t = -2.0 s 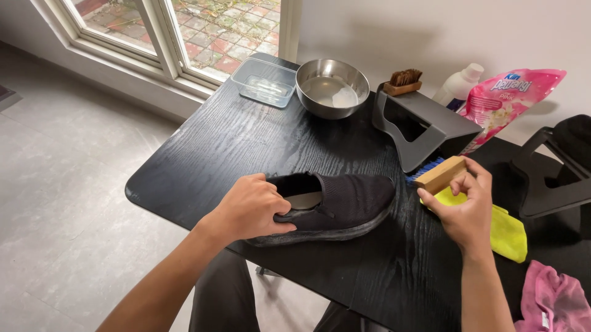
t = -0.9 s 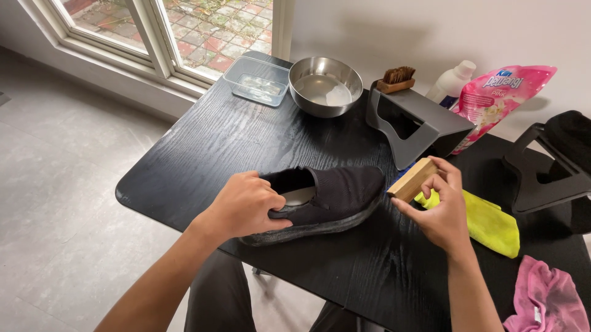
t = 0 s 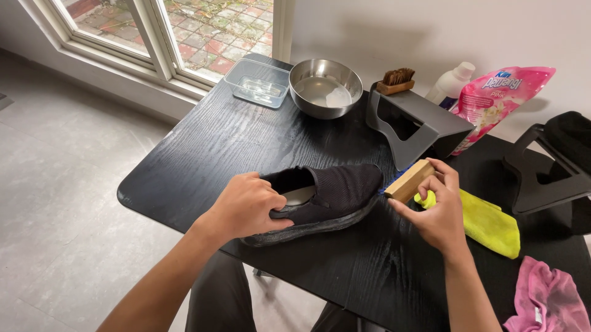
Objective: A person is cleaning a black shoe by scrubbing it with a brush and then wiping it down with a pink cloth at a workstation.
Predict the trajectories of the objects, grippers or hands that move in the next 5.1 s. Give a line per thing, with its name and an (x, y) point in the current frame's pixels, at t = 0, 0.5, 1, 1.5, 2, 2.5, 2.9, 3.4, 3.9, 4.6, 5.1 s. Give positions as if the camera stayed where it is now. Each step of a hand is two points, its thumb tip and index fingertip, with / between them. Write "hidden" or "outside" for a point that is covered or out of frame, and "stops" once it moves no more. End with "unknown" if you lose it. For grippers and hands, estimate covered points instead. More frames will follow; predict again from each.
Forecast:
black slip-on shoe: (311, 204) (312, 206) (310, 205) (309, 205) (309, 202) (310, 202) (308, 196) (304, 190) (305, 191) (307, 198) (307, 199)
wooden brush with blue bristles: (407, 181) (424, 176) (404, 184) (395, 201) (399, 189) (395, 203) (388, 190) (385, 185) (388, 182) (410, 173) (394, 189)
left hand: (287, 220)/(262, 216) (285, 222)/(259, 217) (285, 220)/(258, 213) (289, 222)/(258, 212) (287, 220)/(256, 208) (289, 219)/(257, 207) (286, 209)/(257, 205) (284, 203)/(255, 199) (284, 204)/(256, 200) (280, 212)/(250, 205) (282, 210)/(252, 204)
right hand: (391, 206)/(427, 204) (411, 200)/(448, 196) (402, 215)/(432, 201) (402, 231)/(427, 215) (402, 219)/(426, 204) (402, 233)/(425, 217) (389, 223)/(411, 206) (380, 212)/(409, 199) (380, 210)/(410, 198) (402, 197)/(428, 181) (392, 219)/(416, 204)

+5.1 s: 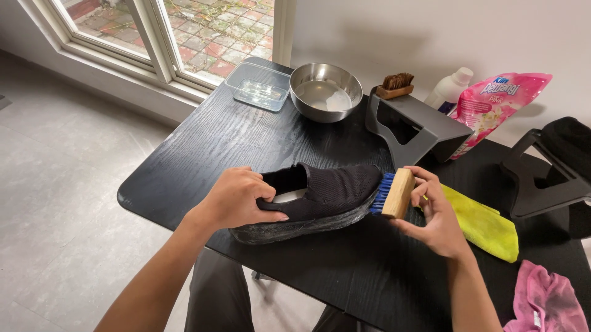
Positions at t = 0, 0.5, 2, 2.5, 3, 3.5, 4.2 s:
wooden brush with blue bristles: (393, 193) (380, 194) (352, 207) (404, 184) (378, 195) (377, 197) (351, 207)
left hand: (282, 213)/(253, 207) (285, 209)/(257, 206) (295, 209)/(261, 208) (285, 219)/(259, 218) (290, 212)/(264, 213) (289, 216)/(265, 217) (296, 213)/(274, 217)
right hand: (391, 222)/(415, 208) (372, 220)/(401, 207) (341, 237)/(372, 228) (388, 205)/(426, 205) (363, 218)/(400, 212) (363, 222)/(401, 213) (334, 232)/(373, 223)

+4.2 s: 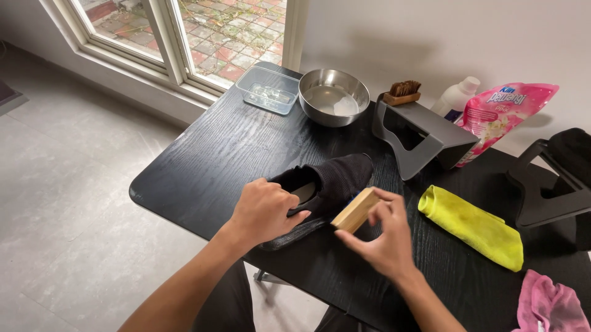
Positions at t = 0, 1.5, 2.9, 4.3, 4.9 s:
black slip-on shoe: (317, 196) (313, 204) (315, 204) (318, 183) (322, 183)
wooden brush with blue bristles: (356, 210) (402, 190) (386, 197) (336, 218) (331, 224)
left hand: (301, 214)/(280, 218) (295, 218)/(270, 220) (295, 216)/(272, 220) (320, 201)/(296, 215) (321, 204)/(296, 220)
right hand: (338, 234)/(376, 227) (387, 204)/(426, 206) (372, 216)/(411, 214) (320, 244)/(353, 237) (320, 251)/(354, 240)

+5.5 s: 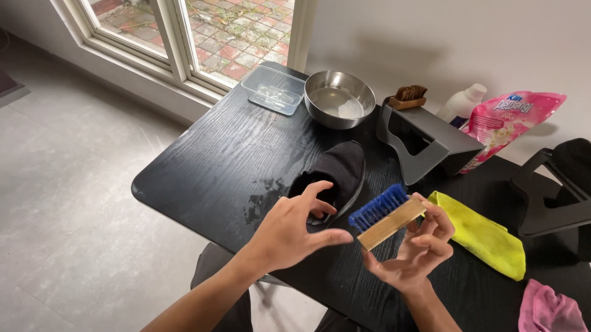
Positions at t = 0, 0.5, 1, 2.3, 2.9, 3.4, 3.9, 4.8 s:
black slip-on shoe: (328, 187) (324, 192) (324, 192) (321, 209) (325, 209) (325, 207) (320, 211) (320, 211)
wooden brush with blue bristles: (386, 216) (371, 239) (272, 157) (222, 156) stops
pink cloth: (550, 309) (550, 309) (550, 309) outside (524, 238) (395, 242) (395, 244) (409, 262)
left hand: (349, 240)/(333, 187) (361, 269)/(344, 204) (271, 182)/(242, 156) (317, 243)/(302, 232) (308, 250)/(279, 238) (309, 253)/(280, 242) (357, 285)/(372, 275) (378, 299)/(370, 292)
right hand: (363, 253)/(418, 242) (349, 271)/(411, 270) (367, 234)/(404, 225) outside (527, 186)/(530, 196) (400, 293)/(383, 258) (394, 306)/(401, 276) (446, 291)/(450, 292)

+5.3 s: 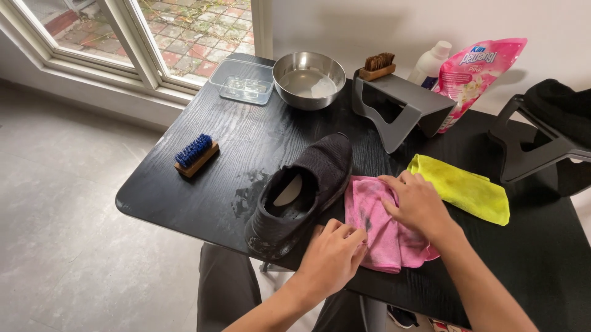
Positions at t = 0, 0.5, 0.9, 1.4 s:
left hand: (364, 245)/(361, 243) (367, 250)/(370, 247) (367, 252)/(373, 247) (421, 270)/(431, 268)
right hand: (382, 198)/(381, 180) (430, 181)/(430, 177) (354, 190)/(362, 188) (416, 186)/(425, 181)

